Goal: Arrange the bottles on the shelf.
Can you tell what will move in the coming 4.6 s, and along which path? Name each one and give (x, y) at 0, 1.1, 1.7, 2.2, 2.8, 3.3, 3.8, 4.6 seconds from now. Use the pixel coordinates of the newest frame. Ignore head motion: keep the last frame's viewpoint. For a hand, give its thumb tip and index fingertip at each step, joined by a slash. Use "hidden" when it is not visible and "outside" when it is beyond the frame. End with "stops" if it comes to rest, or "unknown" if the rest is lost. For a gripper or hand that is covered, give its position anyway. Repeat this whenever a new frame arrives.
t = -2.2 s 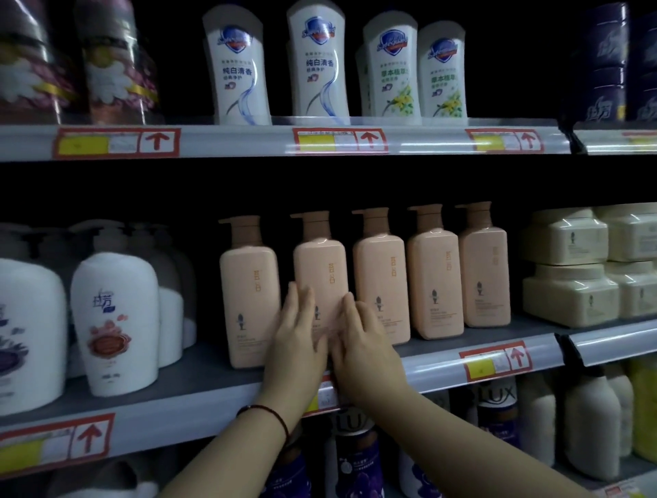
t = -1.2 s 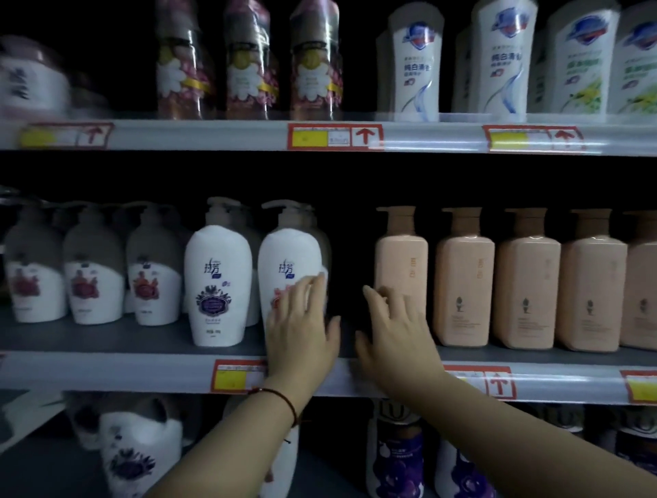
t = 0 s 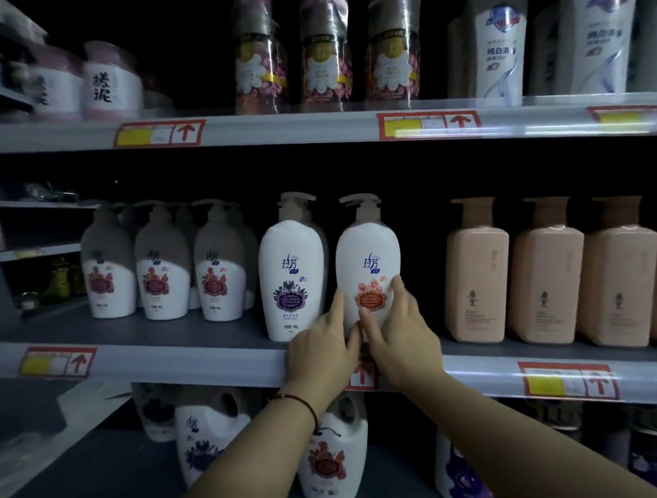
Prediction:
white handled jug with red flower label: (333, 450) (333, 450) (333, 450) (329, 433) (332, 424) (330, 430) stops
left hand: (358, 317)/(340, 278) (283, 321)/(263, 285) (274, 408)/(267, 382) (323, 493)/(282, 417) (326, 487)/(286, 415) (211, 492)/(169, 439) (207, 494)/(177, 431) outside/(246, 465)
right hand: (362, 309)/(396, 272) (291, 313)/(321, 279) (333, 417)/(331, 376) (328, 488)/(370, 423) (330, 487)/(368, 419) outside/(253, 442) (209, 487)/(242, 445) outside/(284, 466)

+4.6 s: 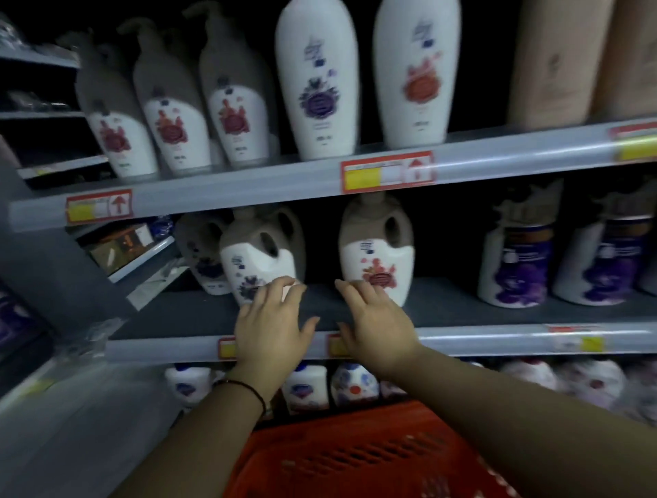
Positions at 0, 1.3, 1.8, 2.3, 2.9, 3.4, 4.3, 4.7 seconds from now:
purple and white LUX bottle: (520, 249) (503, 249) (487, 256) stops
purple and white LUX bottle: (606, 246) (606, 246) (606, 246) (594, 240) (596, 243) (588, 244) (564, 248) (564, 248)
left hand: (317, 314)/(303, 282) (530, 304)/(489, 265) (544, 298)/(474, 250) (630, 299)/(566, 245) (649, 306)/(577, 250) (635, 303)/(576, 254) outside outside
right hand: (341, 324)/(338, 281) (520, 295)/(557, 244) (604, 284)/(611, 240) (604, 292)/(633, 243) (616, 297)/(636, 263) (619, 296)/(635, 259) outside outside

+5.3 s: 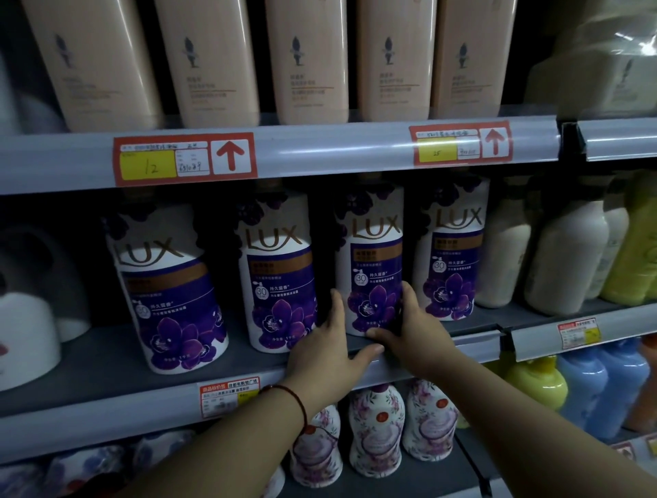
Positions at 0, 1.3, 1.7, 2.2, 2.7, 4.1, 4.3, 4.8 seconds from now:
purple and white LUX bottle: (370, 260) (369, 286) stops
floral bottle with purple cap: (316, 447) (315, 429) stops
floral bottle with purple cap: (376, 429) (376, 429) (376, 429) (376, 429) (383, 422) (384, 416) stops
pink floral bottle with red cap: (240, 454) (240, 454) (240, 454) (240, 454) (240, 454) (253, 447) (252, 447) (266, 430)
left hand: (384, 340)/(336, 278) (297, 437)/(294, 395) (300, 432)/(301, 395) (303, 433)/(298, 402) (376, 421)/(369, 381) (236, 445)/(237, 438) (228, 456)/(227, 431) (155, 477)/(149, 454)
right hand: (365, 329)/(390, 281) (321, 444)/(333, 394) (320, 439)/(332, 408) (342, 436)/(354, 393) (389, 427)/(395, 388) (245, 446)/(269, 406) (243, 444)/(267, 399) (185, 483)/(199, 442)

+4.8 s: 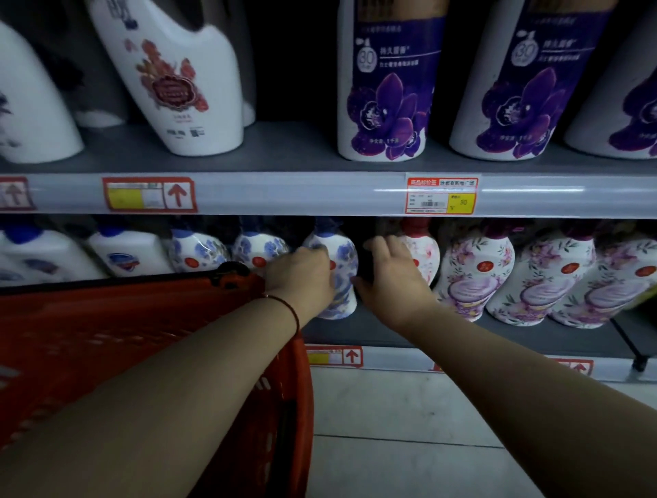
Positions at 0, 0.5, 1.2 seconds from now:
right hand: (357, 279)/(367, 250) (328, 259)/(343, 235) (336, 261)/(342, 240)

